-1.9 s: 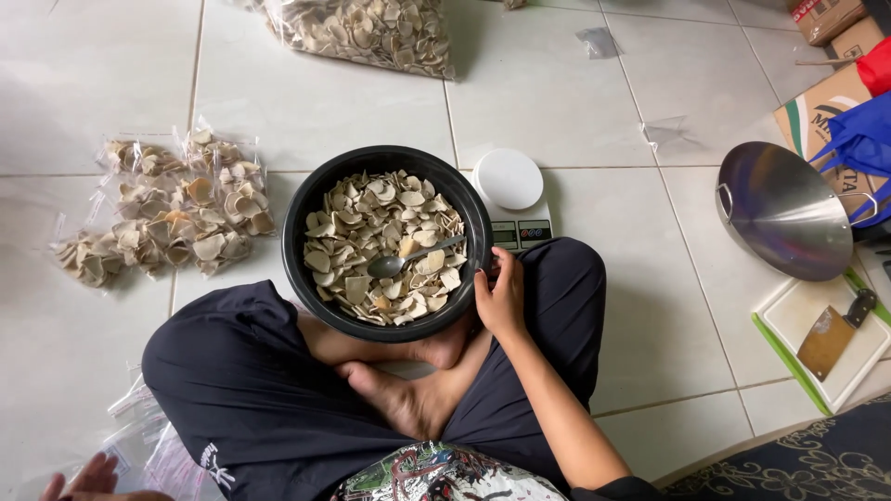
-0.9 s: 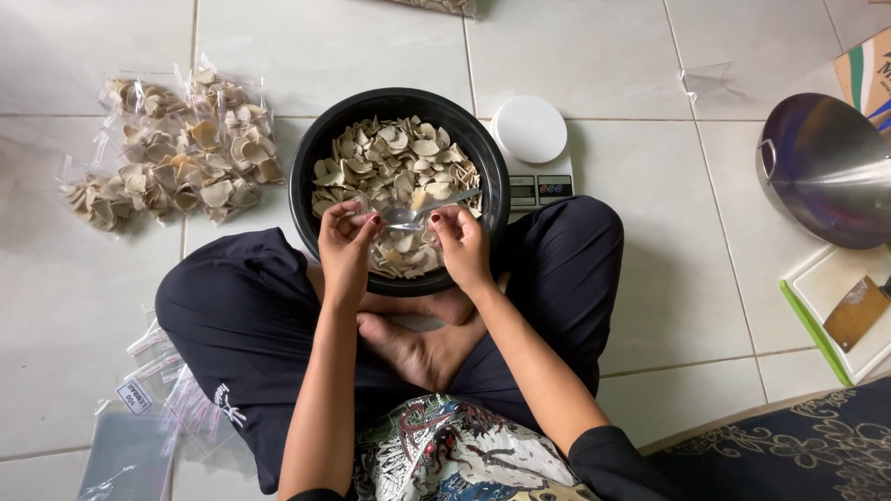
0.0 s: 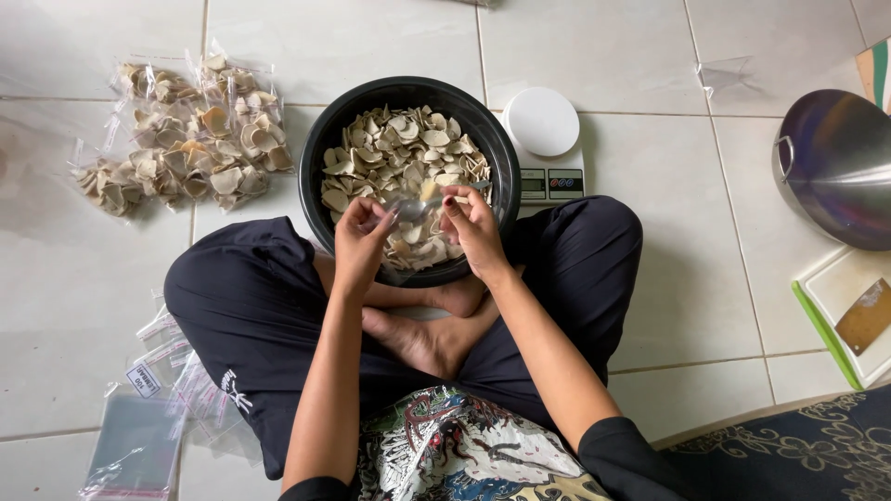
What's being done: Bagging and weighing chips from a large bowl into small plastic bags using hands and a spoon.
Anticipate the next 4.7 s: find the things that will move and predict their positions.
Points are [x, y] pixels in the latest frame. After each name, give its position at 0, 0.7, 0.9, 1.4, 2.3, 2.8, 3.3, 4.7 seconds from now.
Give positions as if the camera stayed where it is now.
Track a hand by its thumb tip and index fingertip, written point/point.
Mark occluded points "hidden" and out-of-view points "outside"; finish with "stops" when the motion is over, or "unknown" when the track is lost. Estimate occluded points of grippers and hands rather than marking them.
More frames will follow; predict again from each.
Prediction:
small clear plastic bag: [415, 203] [406, 194] [413, 236] [400, 208] [396, 191] [380, 175] [360, 171] [396, 180]
metal spoon: [440, 199] [440, 199] [440, 199] [441, 198] [442, 197] [432, 194] [419, 162] [451, 130]
left hand: [397, 213]/[385, 215] [416, 226]/[401, 217] [373, 201]/[373, 194] [355, 200]/[359, 208] [363, 197]/[364, 192] [345, 193]/[344, 189] [330, 191]/[330, 188] [352, 190]/[351, 186]
right hand: [440, 198]/[441, 190] [442, 209]/[440, 201] [438, 216]/[430, 213] [430, 218]/[448, 187] [464, 198]/[464, 191] [472, 189]/[462, 184] [444, 175]/[423, 164] [464, 164]/[470, 168]

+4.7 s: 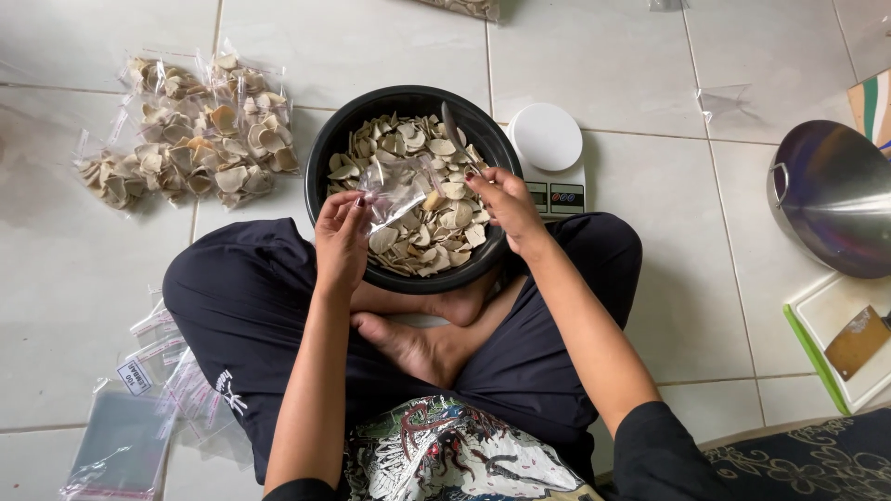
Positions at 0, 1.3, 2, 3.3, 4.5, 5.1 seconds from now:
small clear plastic bag: [401, 191] [409, 203] [411, 207] [426, 198] [426, 200] [414, 200]
metal spoon: [459, 145] [435, 142] [440, 143] [466, 133] [469, 138] [475, 196]
left hand: [358, 199]/[356, 195] [353, 196]/[363, 189] [357, 193]/[360, 191] [377, 200]/[384, 202] stops
right hand: [469, 178]/[474, 182] [448, 195]/[446, 188] [452, 197]/[456, 194] [464, 186]/[471, 185] [488, 176]/[488, 177] [504, 213]/[509, 210]

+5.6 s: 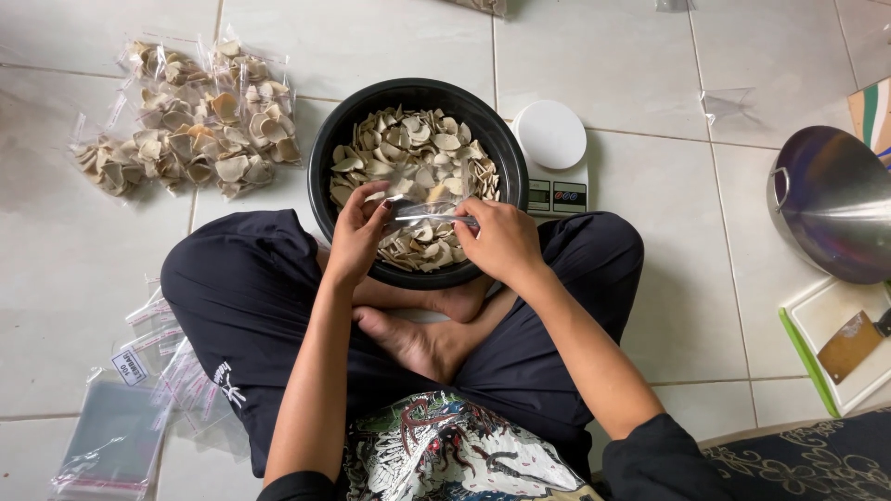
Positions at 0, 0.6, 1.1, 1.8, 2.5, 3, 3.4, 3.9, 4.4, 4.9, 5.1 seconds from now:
metal spoon: [425, 217] [433, 205] [434, 196] [434, 201] [507, 182] [500, 203] [462, 236] [452, 242] [444, 248] [468, 234] [488, 217]
left hand: [387, 203]/[387, 183] [390, 199]/[367, 168] [390, 199]/[384, 186] [400, 199]/[397, 192] [373, 190]/[380, 184] [372, 189]/[379, 185] [373, 191]/[374, 187] stops
right hand: [458, 226]/[461, 221] [468, 212]/[468, 208] [481, 203]/[478, 197] [480, 212]/[478, 205] [531, 190]/[531, 189] [526, 209]/[531, 209] [475, 239]/[477, 238] [465, 243]/[465, 241] [460, 247]/[460, 243] [483, 236]/[478, 230] [524, 222]/[518, 213]

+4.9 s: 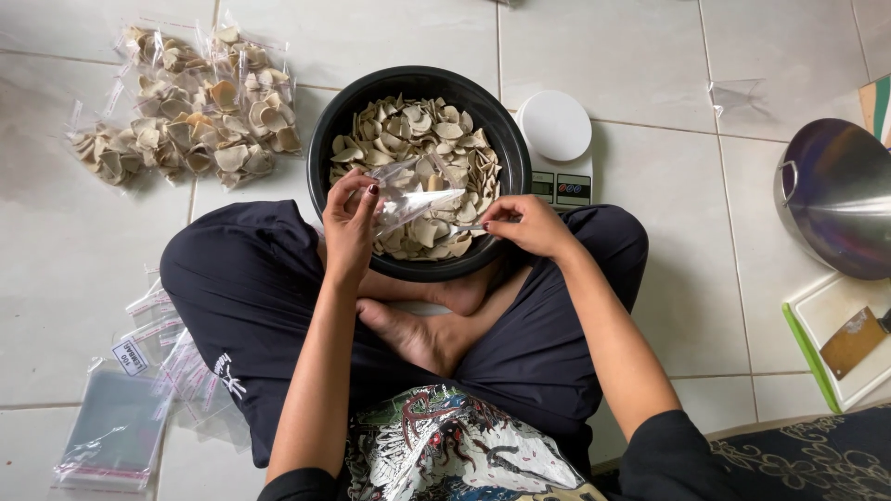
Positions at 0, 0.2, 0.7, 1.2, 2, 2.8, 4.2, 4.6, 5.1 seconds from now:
small clear plastic bag: [412, 193] [413, 194] [413, 197] [407, 197] [395, 190] [395, 187] [398, 189] [396, 189] [374, 184]
metal spoon: [471, 228] [491, 212] [501, 184] [477, 166] [448, 206] [445, 229] [485, 166] [465, 153] [480, 199]
left hand: [373, 184]/[373, 182] [374, 184]/[373, 182] [378, 186]/[377, 187] [366, 183]/[371, 187] [344, 186]/[348, 187] [352, 180]/[354, 181] [348, 184]/[354, 180] [347, 186]/[352, 180] [330, 185]/[335, 178]
right hand: [486, 231]/[481, 225] [528, 217]/[521, 208] [542, 196]/[538, 184] [518, 180]/[519, 173] [471, 214]/[473, 212] [452, 235]/[454, 232] [522, 180]/[520, 171] [503, 172]/[503, 165] [510, 204]/[513, 204]

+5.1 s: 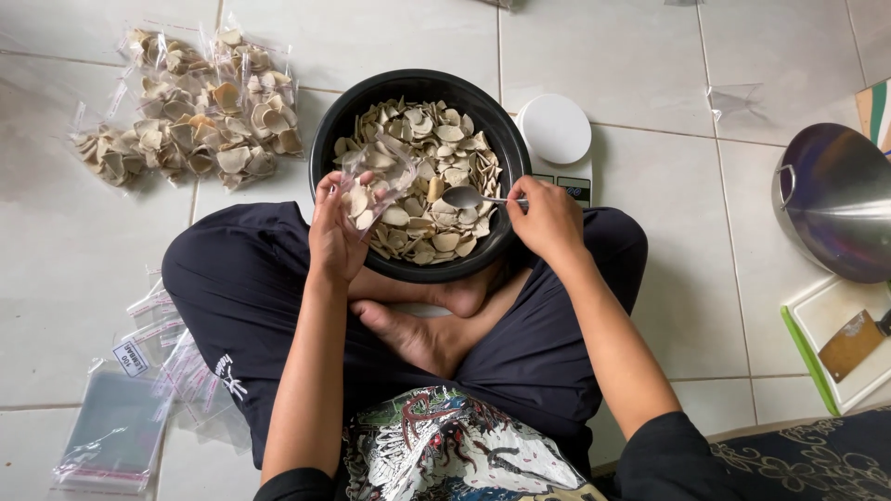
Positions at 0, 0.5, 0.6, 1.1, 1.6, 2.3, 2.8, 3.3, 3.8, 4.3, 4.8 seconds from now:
small clear plastic bag: [376, 184] [379, 185] [381, 184] [386, 183] [386, 182] [384, 182] [389, 187] [395, 193] [381, 189] stops
metal spoon: [482, 199] [458, 225] [452, 225] [450, 238] [443, 235] [440, 232] [498, 168] [453, 156] [472, 201] [459, 214] [441, 221]
right hand: [511, 204]/[514, 204] [485, 225]/[491, 227] [479, 226]/[485, 228] [467, 237]/[472, 236] [450, 240]/[452, 240] [459, 231]/[460, 228] [534, 182]/[532, 174] [490, 173]/[495, 169] [497, 205]/[505, 208] [481, 220]/[490, 223] [466, 227]/[474, 229]

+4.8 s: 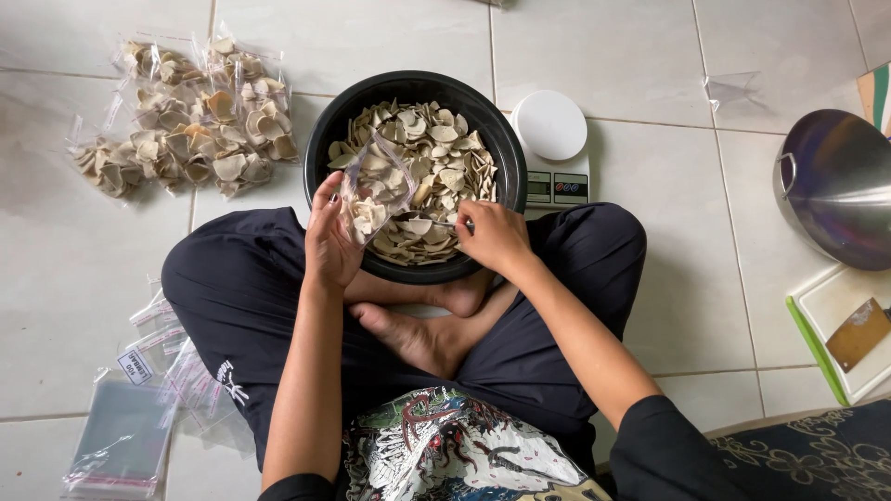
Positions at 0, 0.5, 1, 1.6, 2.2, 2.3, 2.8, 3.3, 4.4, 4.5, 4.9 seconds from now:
small clear plastic bag: [376, 191] [375, 191] [375, 190] [381, 187] [385, 191] [386, 191] [380, 190] [336, 183] [346, 192] stops
metal spoon: [436, 221] [441, 235] [443, 240] [446, 227] [499, 166] [489, 166] [449, 156] [473, 162] [409, 209] [407, 210] [426, 204]
left hand: [334, 195]/[335, 175] [334, 196]/[335, 175] [333, 196]/[335, 176] [333, 195]/[333, 173] [330, 195]/[332, 172] [331, 195]/[333, 173] [328, 196]/[327, 174] [302, 195]/[332, 182] stops
right hand: [461, 226]/[469, 228] [459, 237]/[466, 239] [455, 240]/[461, 240] [466, 228]/[469, 225] [540, 177]/[537, 172] [526, 176]/[524, 171] [485, 169]/[490, 166] [503, 177]/[507, 174] [428, 215]/[427, 212] [423, 216]/[421, 213] [439, 207]/[435, 201]

